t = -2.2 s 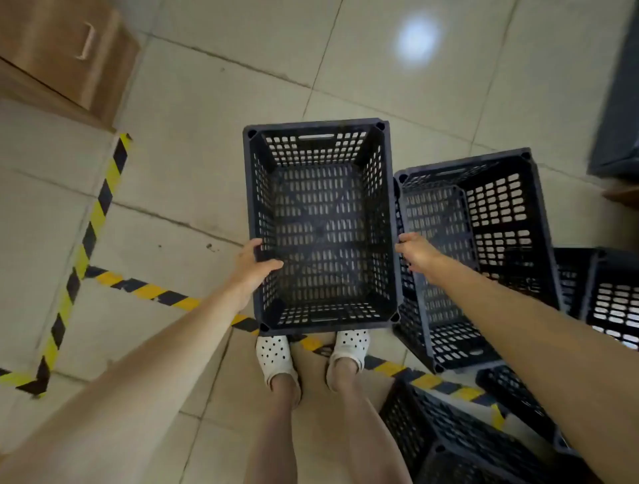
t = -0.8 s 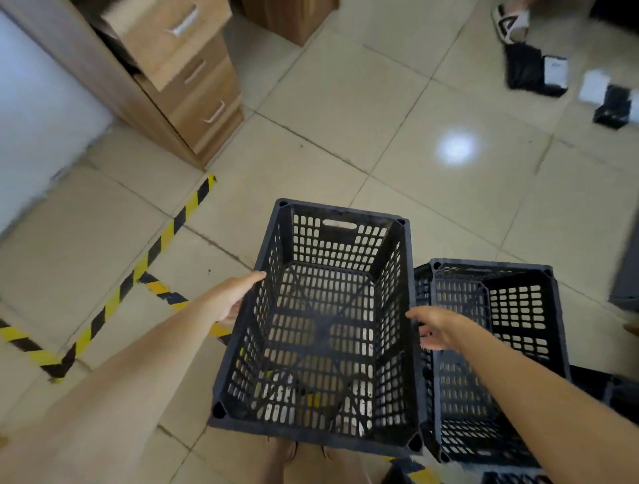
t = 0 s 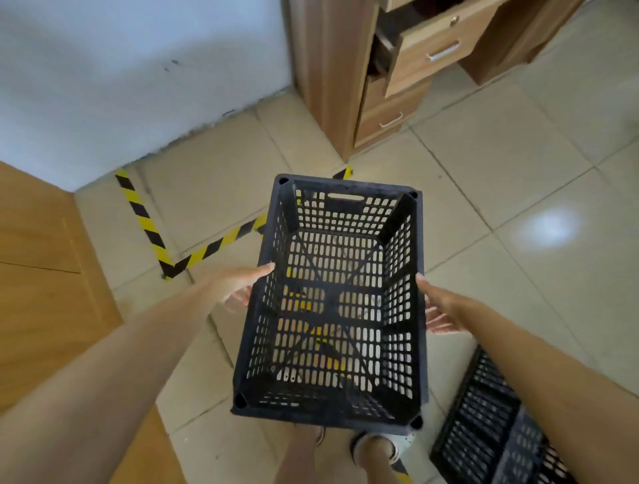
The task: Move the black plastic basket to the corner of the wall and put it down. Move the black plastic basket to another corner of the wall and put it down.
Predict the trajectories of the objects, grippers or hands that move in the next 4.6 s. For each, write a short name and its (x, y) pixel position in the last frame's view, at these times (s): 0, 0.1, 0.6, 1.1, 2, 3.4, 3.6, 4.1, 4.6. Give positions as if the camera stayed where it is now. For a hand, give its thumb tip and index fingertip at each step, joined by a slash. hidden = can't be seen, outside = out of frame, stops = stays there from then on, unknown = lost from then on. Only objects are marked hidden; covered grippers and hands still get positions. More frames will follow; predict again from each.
black plastic basket: (334, 301) (306, 288) (219, 226) (220, 127) (169, 95) (208, 119) stops
left hand: (277, 262)/(260, 289) (247, 245)/(234, 279) (141, 227)/(139, 238) (152, 140)/(147, 142) (115, 115)/(108, 116) (154, 43)/(149, 47) outside outside outside
right hand: (416, 273)/(417, 309) (386, 249)/(392, 288) (308, 197)/(304, 204) (307, 107)/(302, 114) (232, 77)/(236, 80) (197, 25)/(201, 40) outside outside outside

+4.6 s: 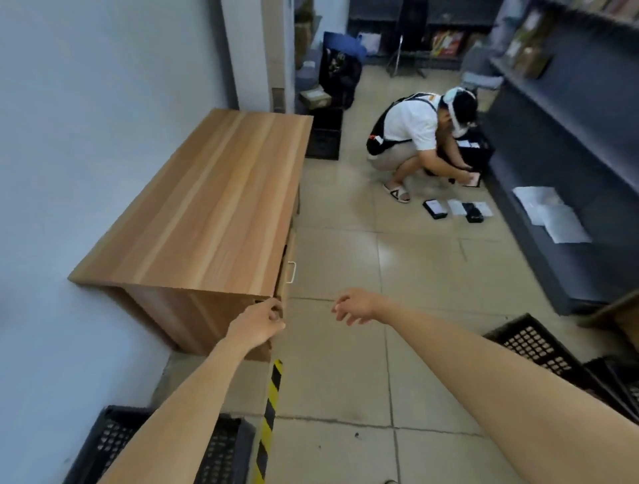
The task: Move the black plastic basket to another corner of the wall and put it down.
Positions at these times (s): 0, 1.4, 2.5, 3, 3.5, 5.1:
black plastic basket: (539, 357) (539, 357) (570, 382) (568, 388) (540, 392) (557, 319)
left hand: (284, 322)/(285, 310) outside (612, 375)/(621, 372) (626, 384)/(634, 378) (590, 381)/(595, 374) (591, 284)/(586, 277)
right hand: (335, 306)/(333, 312) outside (605, 427)/(593, 431) (625, 439)/(613, 447) (578, 438)/(564, 454) unknown

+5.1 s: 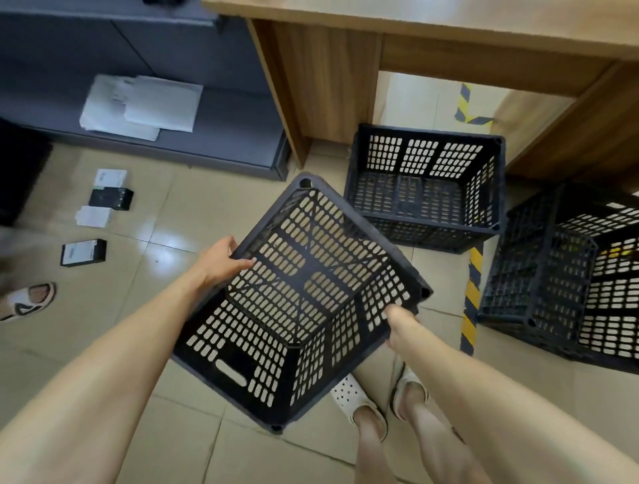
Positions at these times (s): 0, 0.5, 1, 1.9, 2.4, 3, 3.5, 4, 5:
black plastic basket: (298, 299) (195, 270) outside hidden hidden hidden hidden outside outside
left hand: (255, 262)/(240, 252) (82, 232)/(67, 224) unknown

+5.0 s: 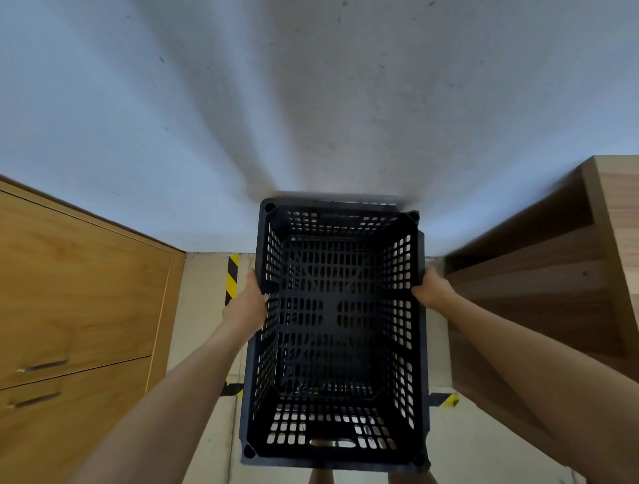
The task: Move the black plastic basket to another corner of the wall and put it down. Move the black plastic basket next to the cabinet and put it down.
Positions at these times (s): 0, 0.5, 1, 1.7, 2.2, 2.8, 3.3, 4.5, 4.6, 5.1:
black plastic basket: (335, 329) (331, 330) (335, 337) (327, 335) (333, 340) (330, 345) (334, 402) hidden hidden hidden
left hand: (257, 299)/(244, 268) (252, 293)/(240, 262) (258, 302)/(245, 270) (252, 297)/(243, 280) (261, 301)/(254, 286) (263, 298)/(259, 263) (356, 284)/(374, 245) unknown
right hand: (416, 290)/(423, 273) (408, 291)/(418, 278) (416, 290)/(425, 278) (404, 293)/(417, 283) (414, 295)/(426, 286) (412, 310)/(425, 286) (503, 360)/(482, 333) unknown

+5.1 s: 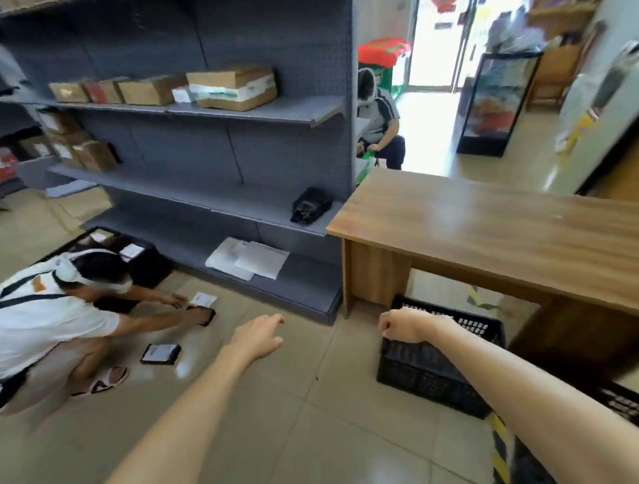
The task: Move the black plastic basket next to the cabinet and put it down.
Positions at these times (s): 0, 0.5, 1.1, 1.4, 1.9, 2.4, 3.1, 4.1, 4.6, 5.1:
black plastic basket: (439, 354) (439, 354) (439, 354) (439, 354) (439, 354) (439, 354) (436, 349) (452, 384) (479, 402) (505, 450)
left hand: (280, 338)/(283, 320) (396, 292)/(399, 284) (454, 260)/(462, 260) (460, 260)/(470, 266) (448, 292)/(462, 295) (440, 317)/(452, 312) (440, 324)/(450, 309) (470, 341)/(471, 336) (522, 352)/(525, 349) (575, 399)/(598, 399)
right hand: (387, 332)/(380, 331) (475, 331)/(473, 335) (518, 309)/(513, 314) (523, 310)/(516, 313) (461, 332)/(457, 336) (456, 371)/(455, 374) (457, 372)/(466, 365) (471, 415)/(463, 422) (499, 459)/(500, 475) outside

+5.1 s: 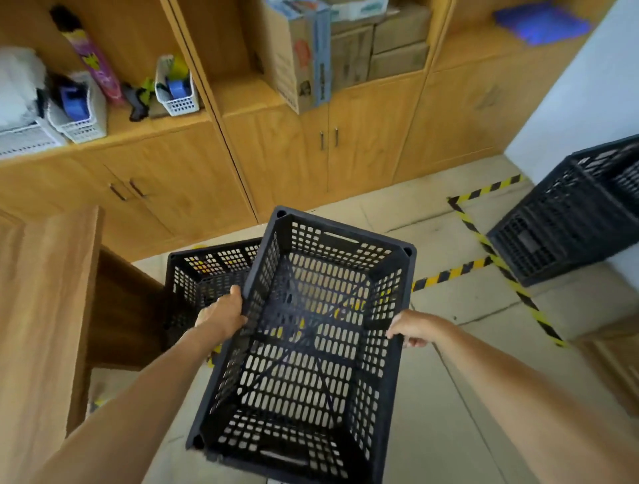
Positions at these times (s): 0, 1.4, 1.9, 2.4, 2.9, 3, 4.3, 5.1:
black plastic basket: (308, 349) (406, 223) (552, 143) outside outside outside outside outside
left hand: (247, 318)/(237, 302) (367, 165)/(371, 161) (558, 60)/(554, 48) outside outside outside outside outside
right hand: (393, 336)/(396, 333) (476, 259)/(476, 265) outside outside outside outside outside outside

